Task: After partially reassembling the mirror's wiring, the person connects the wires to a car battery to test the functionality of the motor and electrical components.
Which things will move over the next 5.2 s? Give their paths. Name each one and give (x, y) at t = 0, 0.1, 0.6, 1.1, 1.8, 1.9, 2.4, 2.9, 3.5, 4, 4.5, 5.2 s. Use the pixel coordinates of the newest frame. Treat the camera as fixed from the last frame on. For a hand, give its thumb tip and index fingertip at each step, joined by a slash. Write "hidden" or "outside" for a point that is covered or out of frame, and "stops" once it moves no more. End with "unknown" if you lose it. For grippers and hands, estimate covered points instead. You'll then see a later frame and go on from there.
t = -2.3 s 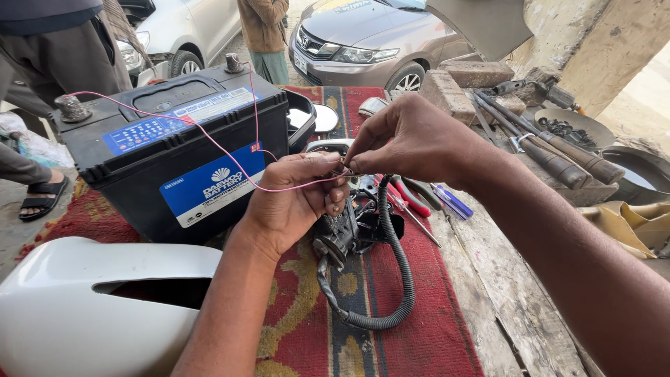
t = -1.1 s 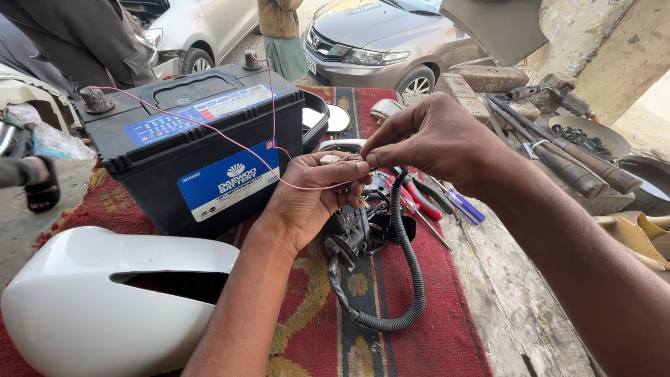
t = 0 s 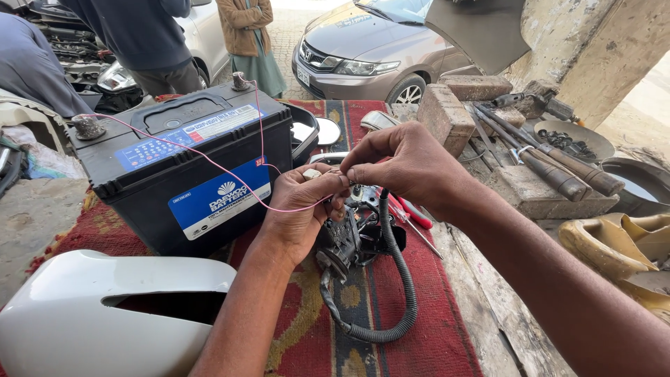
black side mirror mechanism with wiring harness: (354, 232) (355, 231) (363, 242) (364, 248) (360, 250) (361, 251) (362, 250) (361, 250) (358, 245) (357, 242) stops
long pink wire: (213, 162) (213, 162) (217, 179) (213, 181) (218, 182) (218, 183) (223, 184) (222, 183) (216, 180) stops
short pink wire: (262, 136) (262, 136) (263, 155) (264, 148) (288, 139) (289, 139) (288, 140) (284, 142) (254, 151) (250, 154) (254, 155) (270, 145)
left hand: (350, 180)/(338, 180) (349, 179)/(336, 179) (366, 210)/(362, 206) (372, 218)/(367, 214) (375, 225)/(374, 218) (376, 224)/(375, 217) (378, 225)/(375, 218) (374, 222)/(373, 217) (367, 218)/(364, 211) (364, 217)/(361, 212) (364, 216)/(361, 212) (352, 205)/(348, 204)
right hand: (345, 177)/(339, 174) (345, 172)/(342, 166) (328, 165)/(324, 162) (285, 185)/(287, 177) (340, 154)/(319, 142) (338, 154)/(316, 142) (337, 126)/(334, 118) (334, 160)/(335, 154) (347, 188)/(325, 185) (350, 164)/(344, 171) (347, 168)/(333, 160) (361, 168)/(353, 156)

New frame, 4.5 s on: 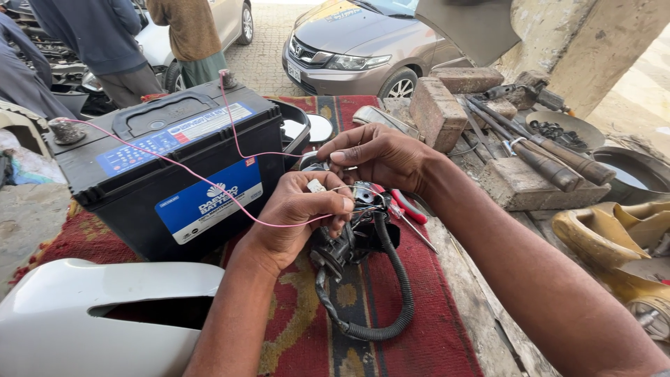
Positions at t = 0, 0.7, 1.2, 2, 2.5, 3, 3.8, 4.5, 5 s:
short pink wire: (239, 150) (255, 140) (246, 140) (244, 141) (243, 144) (244, 145) stops
left hand: (353, 208)/(350, 204) (341, 197)/(337, 196) (338, 195)/(335, 192) (340, 195)/(334, 193) (340, 196)/(334, 192) (338, 196)/(331, 193) stops
right hand: (335, 161)/(321, 153) (349, 160)/(341, 148) (343, 173)/(337, 160) (341, 176)/(336, 164) (341, 180)/(334, 168) stops

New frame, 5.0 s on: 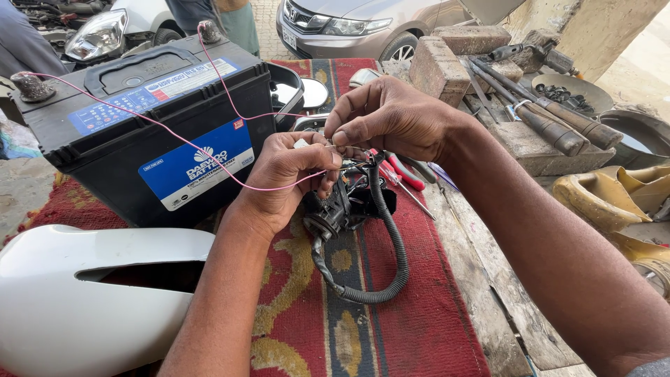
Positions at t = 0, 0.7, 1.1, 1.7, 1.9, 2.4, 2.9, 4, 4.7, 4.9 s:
black side mirror mechanism with wiring harness: (345, 202) (346, 202) (346, 202) (350, 195) (348, 193) (340, 183) (334, 185) (339, 174) (324, 132) (325, 125)
long pink wire: (186, 141) (187, 142) (188, 143) (183, 140) (173, 139) (156, 145) stops
short pink wire: (237, 112) (237, 111) (236, 108) (262, 98) (239, 97) stops
left hand: (337, 164)/(328, 159) (337, 162)/(330, 159) (338, 158)/(331, 157) (305, 123)/(327, 135) (299, 122)/(315, 139) (285, 118)/(299, 142) (303, 146)/(285, 160) (364, 175)/(288, 153) (329, 128)/(301, 100) (320, 115)/(303, 91)
right hand: (338, 145)/(331, 132) (337, 144)/(330, 133) (338, 135)/(330, 127) (350, 105)/(343, 94) (355, 131)/(351, 122) (350, 153)/(343, 165) (371, 175)/(360, 161) (390, 174)/(378, 166) (402, 160)/(382, 121) (393, 192)/(372, 136)

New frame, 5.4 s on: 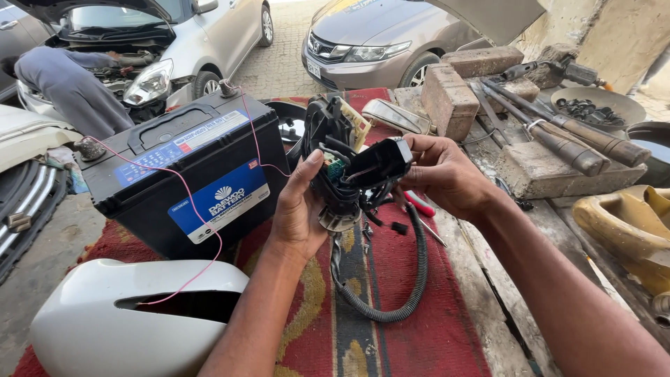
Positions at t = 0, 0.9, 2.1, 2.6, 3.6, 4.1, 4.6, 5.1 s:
left hand: (321, 159)/(329, 140) (326, 163)/(329, 150) (341, 165)/(303, 136) (339, 162)/(327, 139) (344, 166)/(334, 148) (348, 161)/(334, 144) (342, 157)/(332, 145) (334, 162)/(328, 153)
right hand: (395, 178)/(394, 166) (379, 205)/(364, 142) (380, 175)/(365, 148) (373, 169)/(371, 168) (366, 187)/(356, 178) (369, 187)/(363, 183) (364, 184)/(356, 174) (372, 196)/(362, 182)

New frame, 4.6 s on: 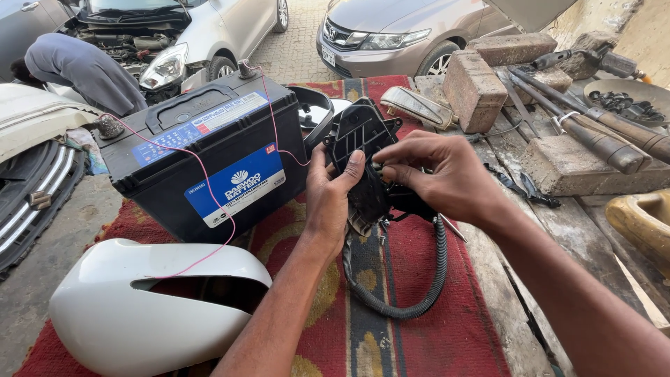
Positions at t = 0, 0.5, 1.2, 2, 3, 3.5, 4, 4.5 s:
black side mirror mechanism with wiring harness: (371, 163) (367, 167) (368, 172) (364, 176) (354, 163) (347, 158) (360, 157) (374, 167)
left hand: (361, 144)/(350, 132) (352, 149)/(345, 140) (375, 161)/(345, 136) (358, 166)/(312, 157) (354, 159)/(339, 150) (357, 159)/(326, 132) (371, 162)/(337, 122) (384, 176)/(353, 131)
right hand: (383, 173)/(375, 163) (389, 186)/(380, 172) (380, 185)/(373, 187) (432, 201)/(394, 148) (387, 176)/(385, 140) (395, 193)/(384, 157) (408, 213)/(400, 174) (420, 183)/(412, 168)

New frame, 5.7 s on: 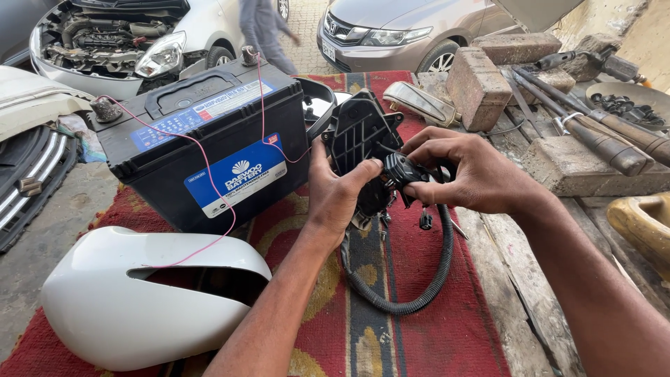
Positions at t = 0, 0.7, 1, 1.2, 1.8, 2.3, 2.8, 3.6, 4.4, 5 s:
black side mirror mechanism with wiring harness: (368, 155) (366, 153) (363, 154) (357, 151) (356, 150) (359, 153) (358, 152) (354, 156) (355, 170) (361, 166)
left hand: (376, 158)/(350, 128) (374, 148)/(345, 117) (367, 146)/(337, 120) (360, 140)/(327, 111) (362, 137)/(330, 113) (366, 134)/(334, 112) (354, 134)/(329, 117) (356, 122)/(315, 129) (364, 144)/(344, 159) (370, 135)/(355, 139)
right hand: (408, 198)/(405, 177) (396, 168)/(383, 156) (392, 159)/(381, 150) (387, 155)/(380, 143) (383, 165)/(386, 143) (385, 160)/(386, 141) (386, 163)/(390, 144) (371, 207)/(371, 136) (369, 226)/(366, 145) (379, 216)/(387, 161)

